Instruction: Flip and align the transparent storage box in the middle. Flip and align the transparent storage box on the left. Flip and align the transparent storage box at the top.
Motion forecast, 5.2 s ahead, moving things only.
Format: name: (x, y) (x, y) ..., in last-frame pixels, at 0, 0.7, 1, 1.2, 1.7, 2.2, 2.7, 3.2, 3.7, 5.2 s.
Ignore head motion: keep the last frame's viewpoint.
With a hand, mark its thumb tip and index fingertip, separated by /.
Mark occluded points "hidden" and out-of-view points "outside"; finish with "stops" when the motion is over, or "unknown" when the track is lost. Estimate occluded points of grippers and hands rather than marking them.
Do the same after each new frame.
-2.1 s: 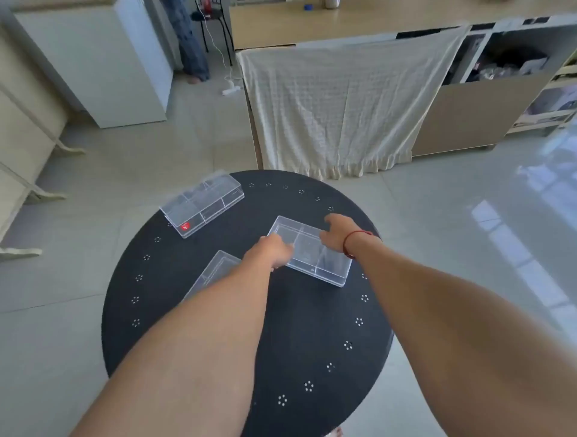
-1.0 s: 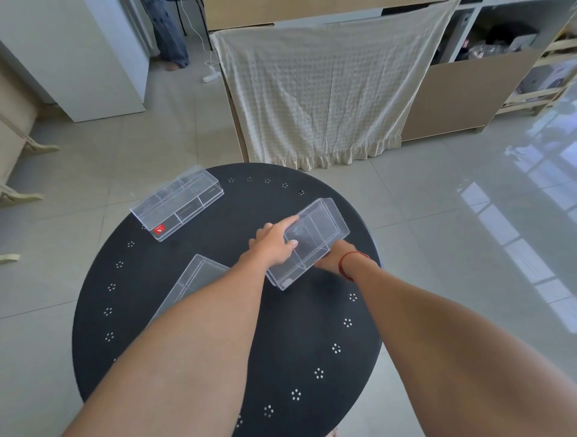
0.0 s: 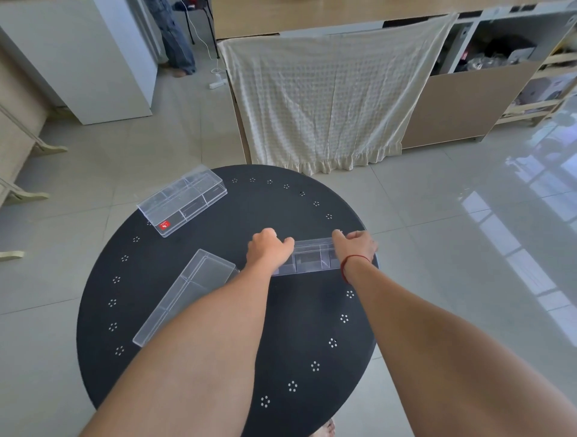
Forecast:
transparent plastic storage box: (185, 294) (185, 294) (185, 294) (183, 306) (168, 314) (174, 323) (172, 300) (185, 310) (191, 315) (198, 312)
left hand: (287, 238)/(278, 241) (293, 260)/(281, 249) (259, 251)/(247, 240) (211, 280)/(198, 271) (164, 318)/(172, 291) (161, 319)/(126, 316) (158, 314)/(116, 275) (163, 305)/(151, 304) (165, 333)/(147, 300) (158, 215)/(144, 208)
right hand: (340, 233)/(347, 236) (335, 270)/(357, 247) (297, 250)/(310, 229) (247, 269)/(250, 245) (208, 295)/(220, 295) (196, 302)/(236, 291) (193, 267)/(231, 256) (209, 298)/(224, 287) (221, 322)/(229, 291) (209, 190)/(231, 187)

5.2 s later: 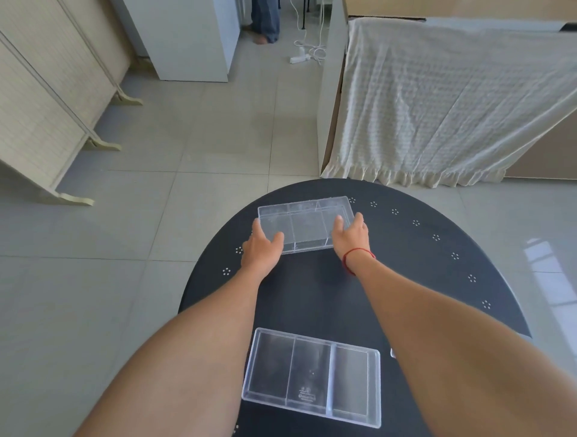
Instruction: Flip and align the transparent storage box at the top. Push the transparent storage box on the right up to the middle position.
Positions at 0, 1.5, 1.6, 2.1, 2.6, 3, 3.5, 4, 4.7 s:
transparent plastic storage box: (307, 225) (315, 267) (315, 271) (314, 280) (309, 242) (312, 213) (314, 202) (315, 197) (317, 198)
left hand: (277, 234)/(256, 218) (285, 262)/(282, 262) (286, 271)/(282, 265) (312, 290)/(293, 263) (302, 249)/(286, 225) (307, 218)/(291, 197) (311, 206)/(294, 189) (314, 205)/(301, 197) (442, 336)/(409, 302)
right hand: (340, 216)/(358, 214) (355, 261)/(362, 256) (355, 273)/(365, 262) (334, 293)/(340, 262) (327, 255)/(326, 231) (327, 222)/(329, 198) (332, 210)/(330, 188) (343, 208)/(346, 196) (494, 353)/(533, 346)

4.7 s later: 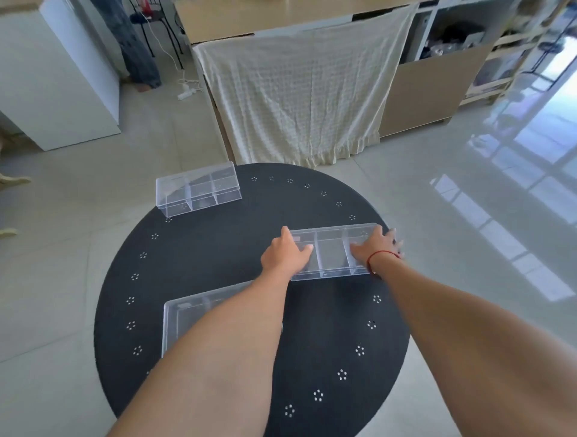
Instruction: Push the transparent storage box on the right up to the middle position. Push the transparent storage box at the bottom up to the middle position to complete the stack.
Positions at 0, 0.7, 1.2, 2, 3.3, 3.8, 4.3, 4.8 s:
transparent plastic storage box: (334, 251) (235, 226) (214, 250) (209, 226) (206, 216) stops
transparent plastic storage box: (209, 314) (209, 314) (209, 314) (209, 314) (209, 314) (224, 320) (214, 279) (212, 261)
left hand: (309, 243)/(286, 232) (210, 227)/(196, 219) (203, 260)/(174, 247) (192, 230)/(182, 225) (186, 232)/(175, 229) (198, 317)/(154, 309) (198, 282)/(158, 272) (201, 268)/(187, 261)
right hand: (352, 242)/(378, 228) (255, 222)/(279, 204) (230, 249)/(238, 222) (216, 228)/(218, 215) (215, 226)/(227, 216) (247, 313)/(275, 280) (235, 279)/(259, 237) (231, 264)/(239, 251)

